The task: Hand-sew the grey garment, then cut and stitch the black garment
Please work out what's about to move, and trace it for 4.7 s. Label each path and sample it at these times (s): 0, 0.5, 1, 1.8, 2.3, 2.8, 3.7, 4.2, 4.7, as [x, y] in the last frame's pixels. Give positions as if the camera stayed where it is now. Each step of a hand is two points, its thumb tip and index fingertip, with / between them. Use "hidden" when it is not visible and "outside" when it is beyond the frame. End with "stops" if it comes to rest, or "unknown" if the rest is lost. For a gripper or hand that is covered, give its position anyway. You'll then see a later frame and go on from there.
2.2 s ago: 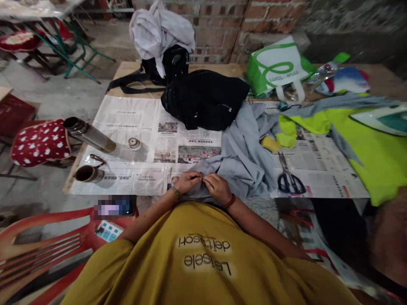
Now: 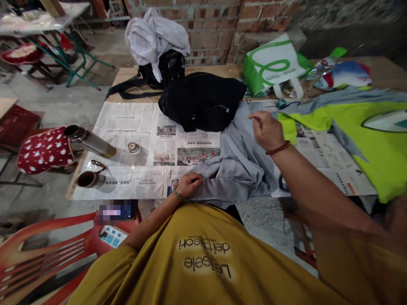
sewing needle with thread: [248, 117] [313, 70] [304, 81] [203, 184] [202, 183] [203, 182] [201, 178] [203, 175] [206, 171]
right hand: [253, 119]/[249, 117] [325, 66]/[314, 67] [336, 62]/[332, 57] [206, 187]/[204, 190] [204, 187]/[202, 190] [205, 186]/[202, 186] [201, 178]/[200, 181] [203, 171]/[204, 172] [206, 165]/[209, 168]

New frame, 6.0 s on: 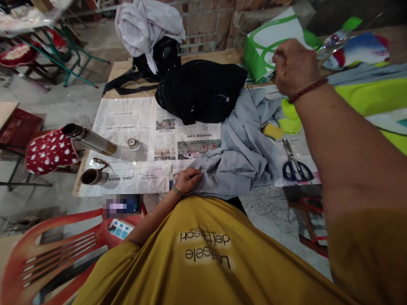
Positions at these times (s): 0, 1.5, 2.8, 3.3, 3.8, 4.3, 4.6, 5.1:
sewing needle with thread: [273, 58] [220, 162] [228, 160] [228, 159] [209, 160] [208, 170] stops
right hand: [277, 56]/[274, 52] [222, 164]/[218, 162] [228, 162]/[227, 160] [230, 161]/[227, 159] [215, 162]/[208, 161] [215, 170]/[209, 172] [215, 172]/[211, 174] [214, 174]/[207, 175]

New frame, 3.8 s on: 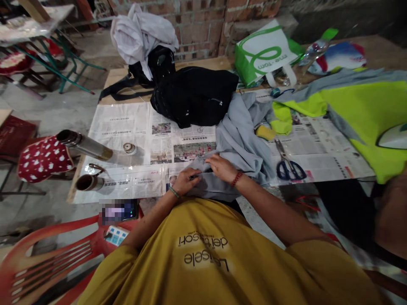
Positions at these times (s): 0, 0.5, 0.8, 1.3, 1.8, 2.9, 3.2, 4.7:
sewing needle with thread: [205, 162] [204, 172] [204, 174] [203, 174] [202, 172] [214, 168] [209, 173] [198, 171]
left hand: [199, 178]/[202, 174] [201, 180]/[204, 182] [202, 181]/[204, 181] [202, 181]/[204, 182] [202, 183]/[205, 183] [200, 175]/[200, 175] [201, 177]/[201, 179] [199, 176]/[199, 178]
right hand: [210, 163]/[203, 163] [210, 172]/[205, 174] [210, 174]/[207, 176] [210, 175]/[203, 177] [201, 171]/[207, 177] [213, 169]/[212, 176] [212, 175]/[208, 175] [201, 171]/[199, 173]

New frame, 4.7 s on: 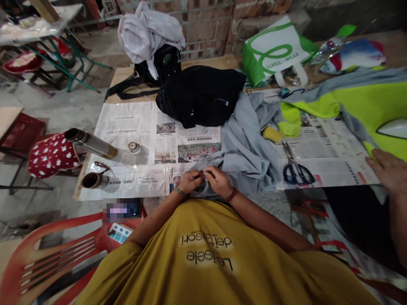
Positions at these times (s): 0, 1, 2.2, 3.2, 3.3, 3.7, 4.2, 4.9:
sewing needle with thread: [203, 172] [205, 171] [280, 79] [209, 182] [208, 185] [207, 184] [206, 182] [211, 177]
right hand: [206, 172]/[203, 174] [213, 158]/[213, 158] [284, 79]/[281, 74] [211, 184]/[211, 187] [209, 189]/[209, 192] [208, 186]/[208, 189] [208, 186]/[208, 190] [212, 177]/[211, 180]

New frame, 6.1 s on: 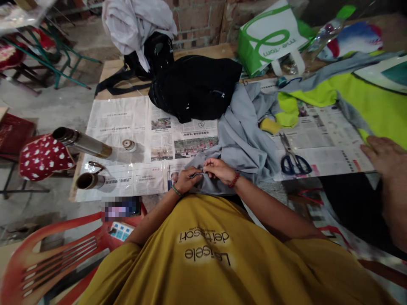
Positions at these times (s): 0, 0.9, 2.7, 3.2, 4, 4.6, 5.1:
sewing needle with thread: [203, 169] [210, 156] [314, 44] [204, 164] [201, 169] stops
right hand: [202, 168]/[204, 167] [209, 149]/[214, 152] [337, 21]/[318, 20] [209, 164]/[203, 167] [206, 171]/[202, 176] [205, 170]/[201, 174] [198, 165]/[202, 167]

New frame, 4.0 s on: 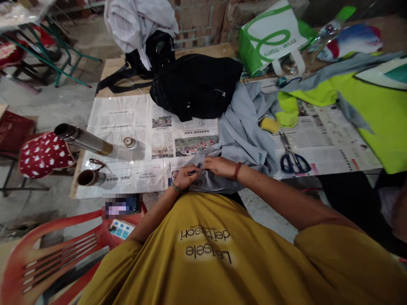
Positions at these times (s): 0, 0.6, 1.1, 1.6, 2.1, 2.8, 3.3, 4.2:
sewing needle with thread: [202, 167] [201, 167] [201, 167] [202, 168] [204, 168] [200, 170] [198, 169] [215, 136]
right hand: [207, 169]/[203, 174] [206, 168]/[201, 171] [199, 163]/[203, 165] [201, 166]/[205, 171] [206, 168]/[205, 167] [202, 173]/[201, 174] [199, 170]/[197, 171] [219, 131]/[219, 132]

